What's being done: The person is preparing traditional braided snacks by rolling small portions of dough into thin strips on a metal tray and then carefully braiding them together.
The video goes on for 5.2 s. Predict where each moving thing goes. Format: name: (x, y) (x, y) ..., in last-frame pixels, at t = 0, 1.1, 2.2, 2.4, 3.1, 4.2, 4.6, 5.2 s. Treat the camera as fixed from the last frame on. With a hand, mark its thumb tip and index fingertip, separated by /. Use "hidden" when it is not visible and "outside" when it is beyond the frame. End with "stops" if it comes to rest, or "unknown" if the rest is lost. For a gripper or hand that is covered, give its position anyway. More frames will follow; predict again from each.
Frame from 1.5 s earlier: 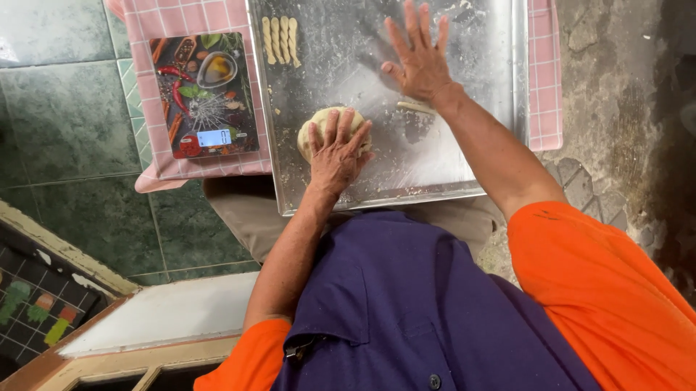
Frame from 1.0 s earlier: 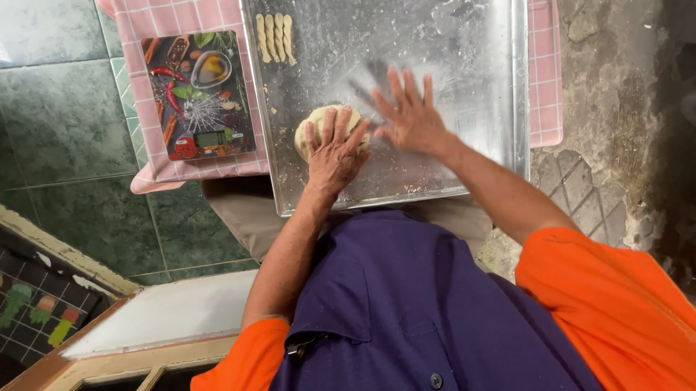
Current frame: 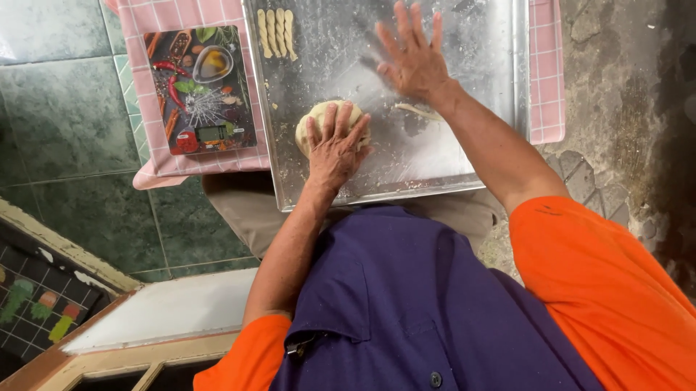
dough strip: (414, 110) hidden (420, 100) hidden hidden hidden (431, 89) (429, 92)
right hand: (377, 67)/(377, 26) (378, 147)/(370, 106) (380, 61)/(380, 14) (374, 87)/(370, 42) (400, 79)/(410, 30) (370, 115)/(374, 71) (408, 39)/outside (405, 58)/(410, 10)

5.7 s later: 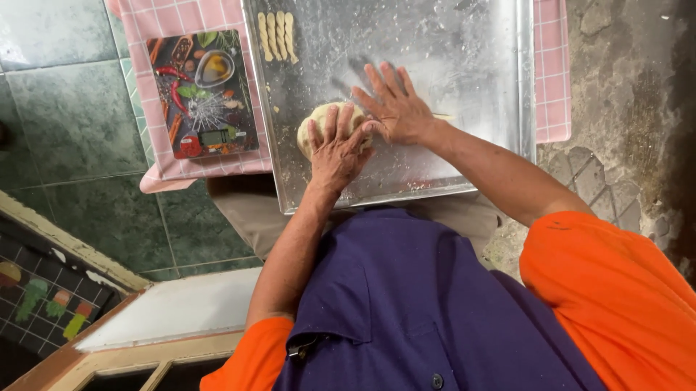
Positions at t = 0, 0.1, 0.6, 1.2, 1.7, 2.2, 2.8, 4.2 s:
dough strip: (439, 116) (438, 108) (434, 76) (430, 76) (434, 88) (438, 100) (392, 98) (414, 89)
right hand: (361, 117)/(353, 78) (363, 88)/(363, 41) (464, 41)/(475, 10) (444, 41)/(446, 17) (394, 71)/(409, 27) (436, 50)/(437, 27) (398, 96)/(398, 84) (444, 50)/(449, 16)

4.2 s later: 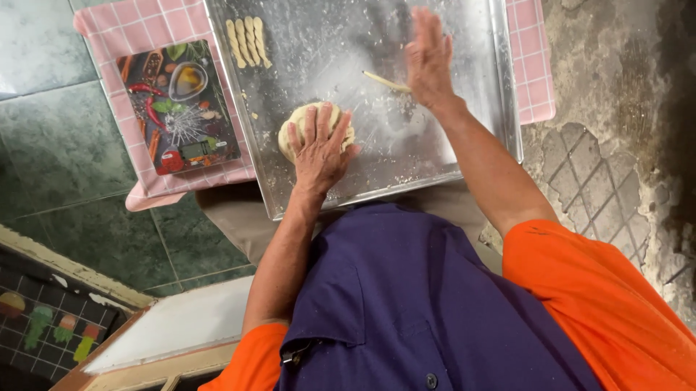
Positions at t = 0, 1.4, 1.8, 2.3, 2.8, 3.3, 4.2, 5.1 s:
dough strip: (389, 83) (392, 94) (381, 98) (378, 103) (374, 103) (367, 113) (358, 125) (347, 117)
left hand: (360, 147)/(347, 112) (377, 102)/(385, 94) (368, 103)/(371, 105) (369, 109)/(367, 111) (369, 113)/(367, 101) (357, 118)/(355, 106) (349, 131)/(348, 118) (329, 124)/(332, 116)
right hand: (414, 40)/(417, 5) (399, 81)/(395, 83) (388, 85)/(386, 87) (384, 90)/(382, 91) (383, 90)/(380, 92) (380, 115)/(377, 106) (370, 118)/(368, 114) (361, 106)/(358, 106)

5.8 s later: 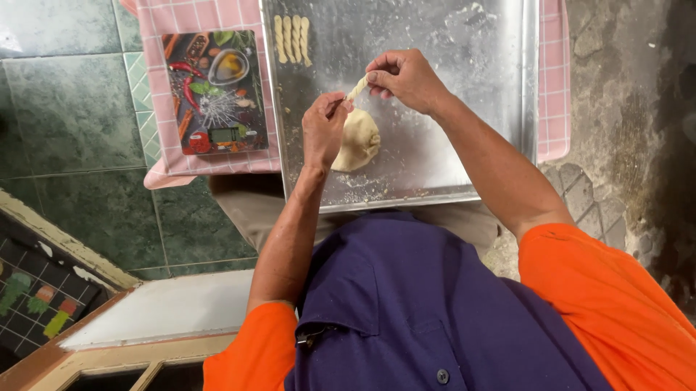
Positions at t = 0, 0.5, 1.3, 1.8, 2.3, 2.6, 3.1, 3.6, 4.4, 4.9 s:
dough strip: (358, 88) (326, 46) (313, 33) stops
left hand: (349, 102)/(348, 96) (322, 71)/(327, 79) (317, 58)/(320, 68) (315, 59)/(318, 71) (320, 65)/(315, 67) (325, 70)/(316, 64) (329, 78)/(313, 58) (334, 83)/(312, 60) (338, 78)/(319, 66) (364, 157)/(364, 125)
right hand: (367, 75)/(367, 79) (335, 32)/(334, 41) (316, 16)/(318, 18) (315, 18)/(320, 13) (312, 18)/(318, 9) (314, 8)/outside (324, 13)/(318, 10) (343, 51)/(333, 46) (357, 86)/(350, 80) (374, 144)/(368, 122)

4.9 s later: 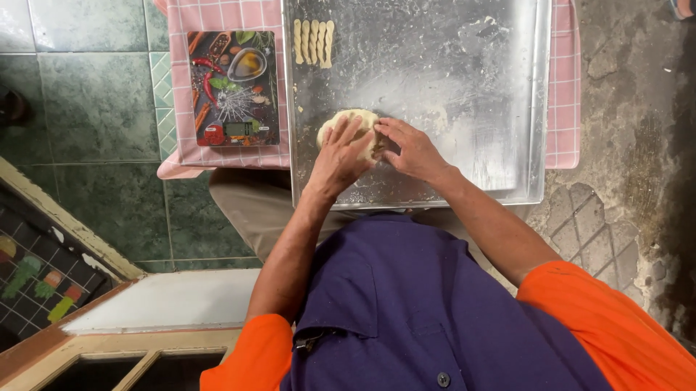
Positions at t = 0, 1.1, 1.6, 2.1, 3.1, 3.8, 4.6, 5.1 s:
small dough lump: hidden hidden (385, 145) (381, 142) (330, 139) (237, 88) stops
left hand: (370, 163)/(371, 133) (372, 152)/(376, 132) (377, 145)/(379, 135) (378, 147)/(376, 133) (338, 127)/(343, 124) (169, 91)/(162, 78) (196, 85)/(195, 73) (228, 86)/(219, 74)
right hand: (381, 151)/(376, 130) (381, 175)/(381, 171) (387, 137)/(394, 132) (380, 136)/(383, 135) (385, 134)/(380, 139) (412, 131)/(405, 131) stops

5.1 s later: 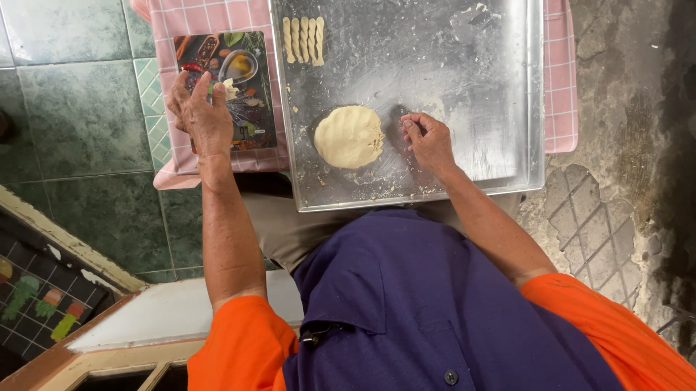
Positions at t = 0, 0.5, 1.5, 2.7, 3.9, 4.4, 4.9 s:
small dough lump: (229, 89) (235, 85) hidden (228, 86) hidden hidden (391, 142)
left hand: (219, 88)/(209, 76) (241, 93)/(235, 90) (303, 119)/(310, 113) (142, 116)/(140, 96) (227, 82)/(223, 82) (349, 125)/(349, 122) (402, 147)/(400, 128)
right hand: (407, 122)/(401, 122) (406, 118)/(400, 121) (392, 123)/(390, 121) (421, 100)/(416, 101) (421, 97)/(418, 96) (424, 108)/(414, 112) (395, 140)/(393, 131)

